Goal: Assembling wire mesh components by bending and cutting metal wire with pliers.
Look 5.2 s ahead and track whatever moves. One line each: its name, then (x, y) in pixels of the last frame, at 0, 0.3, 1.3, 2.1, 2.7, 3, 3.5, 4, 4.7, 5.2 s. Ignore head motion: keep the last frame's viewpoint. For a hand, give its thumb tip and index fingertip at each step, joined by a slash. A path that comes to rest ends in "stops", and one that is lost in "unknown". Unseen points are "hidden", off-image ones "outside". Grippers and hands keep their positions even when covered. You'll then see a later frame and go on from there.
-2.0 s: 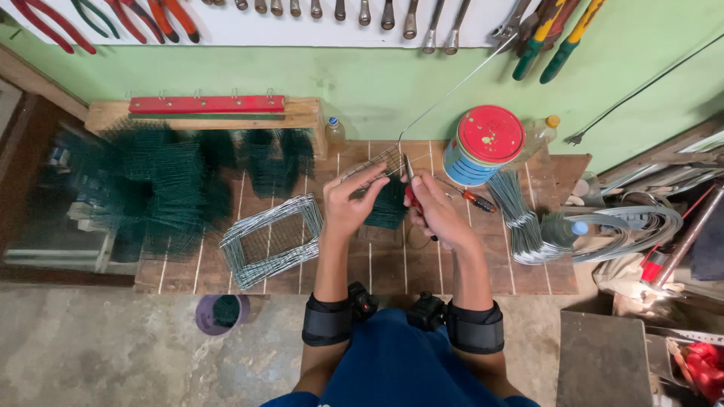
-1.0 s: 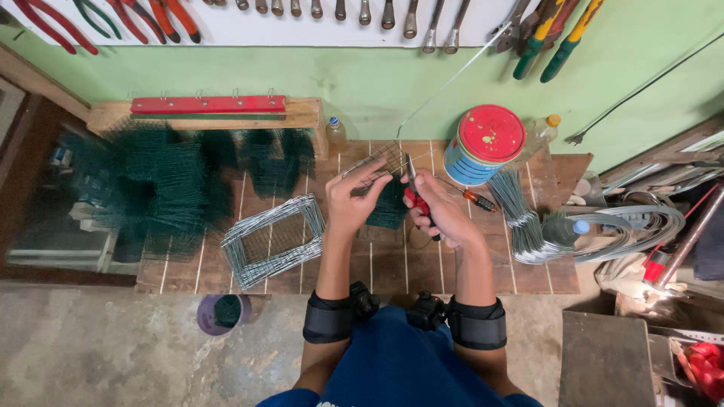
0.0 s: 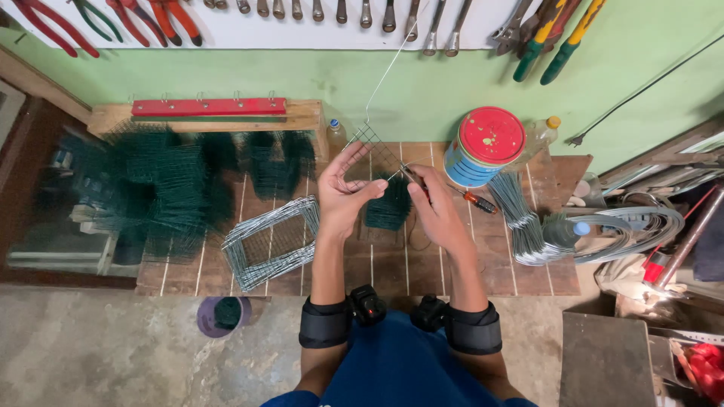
red-handled pliers: (421, 184) (418, 185) (425, 187) (431, 194) (438, 188) (443, 188) (447, 194) (447, 193) (445, 188) (462, 160)
bent wire frame with mesh panel: (377, 153) (376, 153) (385, 168) (394, 170) (401, 172) (398, 167) (392, 152) (395, 154) (401, 160) (416, 186)
left hand: (380, 184)/(360, 143) (378, 188)/(360, 145) (378, 200)/(376, 153) (386, 205)/(390, 158) (394, 206)/(400, 159) (395, 198)/(392, 150) (398, 185)/(377, 148) (405, 186)/(383, 155) (415, 190)/(377, 149) (394, 179)/(387, 158)
right hand: (412, 185)/(411, 170) (412, 189)/(412, 174) (412, 196)/(412, 178) (424, 204)/(415, 192) (425, 202)/(430, 183) (421, 199)/(436, 169) (433, 185)/(429, 167) (433, 183)/(432, 168) (438, 173)/(434, 178) (443, 150)/(445, 163)

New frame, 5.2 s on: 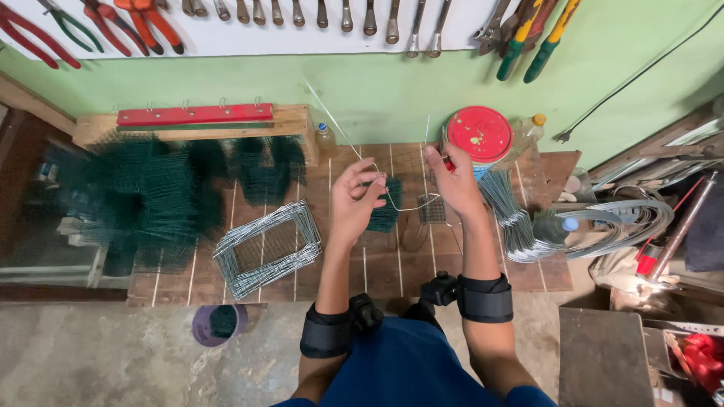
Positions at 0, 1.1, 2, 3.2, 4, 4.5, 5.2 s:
red-handled pliers: (447, 159) (513, 166) (528, 166) (527, 176) (515, 181) (518, 181) (505, 191)
bent wire frame with mesh panel: (404, 187) (488, 150) (486, 162) (485, 164) (473, 154) (468, 150) (460, 148)
left hand: (381, 181)/(373, 160) (466, 173)/(441, 149) (471, 182)/(450, 164) (478, 188)/(468, 173) (460, 180)/(448, 166) (457, 177)/(443, 163) (454, 177)/(439, 163)
right hand: (428, 151)/(431, 163) (525, 140)/(515, 138) (517, 148)/(507, 146) (526, 156)/(513, 168) (494, 180)/(499, 154) (496, 172)/(517, 139) (479, 184)/(482, 173)

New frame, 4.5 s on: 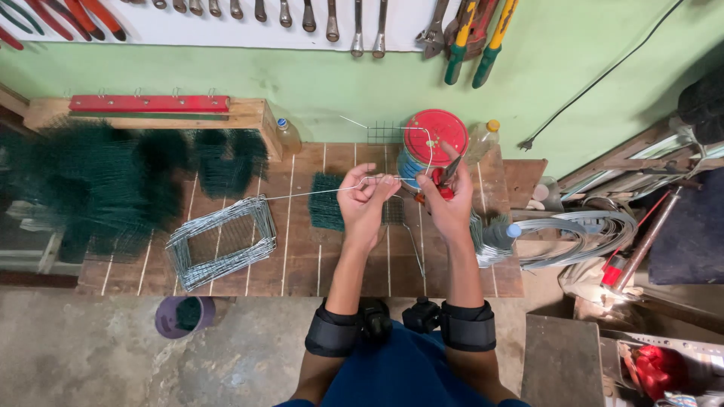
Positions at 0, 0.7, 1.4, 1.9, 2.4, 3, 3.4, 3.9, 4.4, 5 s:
red-handled pliers: (442, 185) (434, 195) (436, 194) (438, 193) (440, 196) (446, 195) (435, 190) (433, 187) (428, 185) (399, 187)
bent wire frame with mesh panel: (397, 153) (391, 151) (395, 152) (401, 152) (401, 153) (400, 153) (395, 151) (392, 148) (385, 147) (359, 146)
left hand: (388, 179)/(376, 165) (383, 179)/(371, 164) (387, 180)/(375, 165) (391, 179)/(380, 165) (392, 180)/(381, 167) (388, 181)/(375, 168) (385, 181)/(372, 168) (384, 180)/(370, 166) (381, 176)/(367, 161) (365, 176)/(353, 161)
right hand: (421, 176)/(442, 144) (409, 187)/(414, 176) (426, 195)/(418, 176) (422, 189)/(422, 176) (422, 186)/(424, 178) (423, 185)/(427, 182) (417, 184)/(416, 183) (416, 180)/(417, 174) (408, 177)/(408, 176) (379, 178)/(381, 177)

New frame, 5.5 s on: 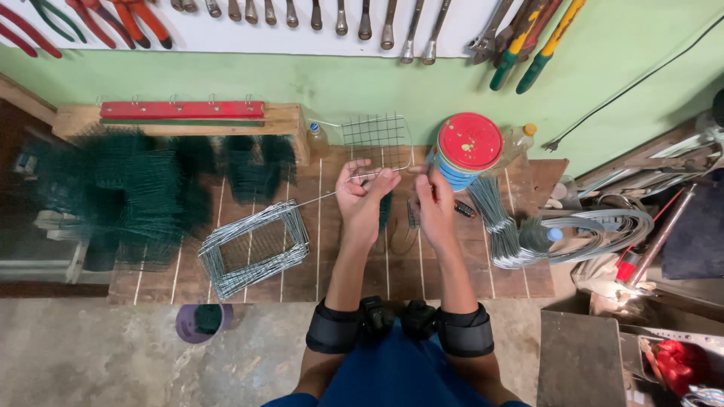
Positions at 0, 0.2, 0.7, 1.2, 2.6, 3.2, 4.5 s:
bent wire frame with mesh panel: (378, 144) (371, 142) (399, 156) (399, 149) (400, 157) (401, 160) (384, 150)
left hand: (386, 172)/(371, 161) (382, 170)/(367, 162) (402, 178)/(385, 158) (394, 172)/(385, 166) (407, 183)/(392, 173) (411, 185)/(396, 174) (396, 176)/(381, 170)
right hand: (419, 178)/(412, 173) (402, 186)/(404, 184) (426, 171)/(428, 172) (425, 172)/(417, 184) (425, 180)/(423, 187) (424, 182)/(422, 188) (412, 177)/(414, 174)

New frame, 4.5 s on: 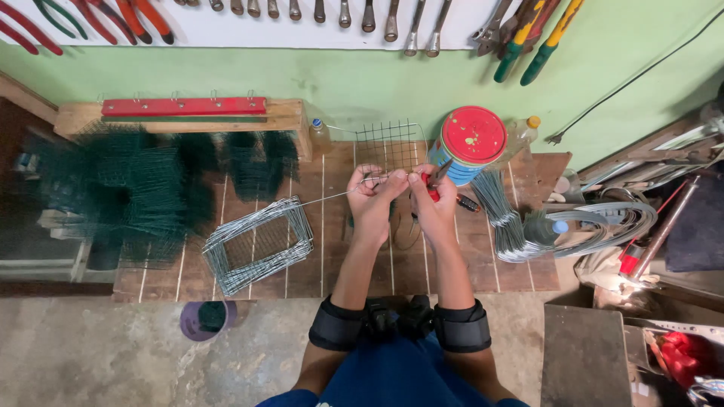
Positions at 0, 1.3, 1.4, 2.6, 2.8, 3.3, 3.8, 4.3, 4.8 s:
red-handled pliers: (432, 185) (411, 181) (411, 181) (407, 180) (408, 181) (415, 182) (416, 184) (419, 184) (413, 185)
bent wire frame with mesh panel: (385, 149) (370, 144) (370, 144) (372, 143) (373, 143) (374, 144) (376, 144) (379, 148) (376, 150)
left hand: (397, 175)/(382, 170) (384, 170)/(370, 172) (382, 169)/(368, 174) (380, 169)/(367, 175) (381, 170)/(367, 173) (385, 172)/(370, 176) (385, 172)/(370, 179) (393, 176)/(374, 180) (384, 175)/(367, 181)
right hand: (413, 176)/(416, 173) (406, 177)/(401, 172) (403, 177)/(400, 174) (402, 176)/(400, 172) (402, 178)/(403, 174) (406, 180)/(408, 178) (406, 183)/(410, 178) stops

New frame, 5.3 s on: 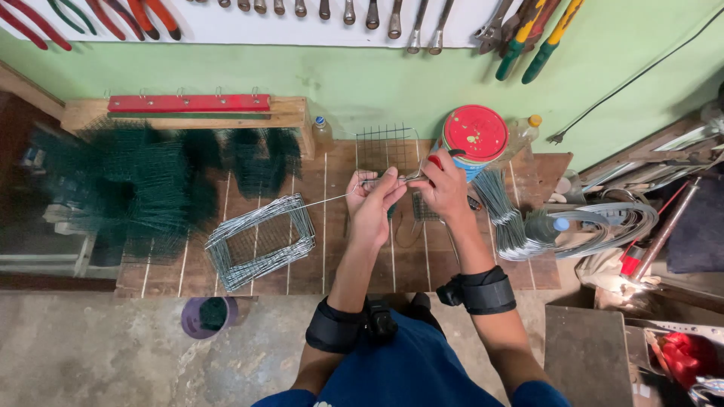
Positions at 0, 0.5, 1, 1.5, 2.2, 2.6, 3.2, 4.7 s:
red-handled pliers: (431, 170) (427, 179) (410, 204) (413, 208) (408, 206) (414, 189) (413, 189) (408, 187)
right hand: (405, 182)/(424, 169) (413, 178)/(421, 172) (418, 182)/(405, 204) (419, 180)/(405, 204) (417, 185)/(404, 206) (411, 186)/(409, 190) (411, 185)/(408, 186) (405, 187)/(402, 190)

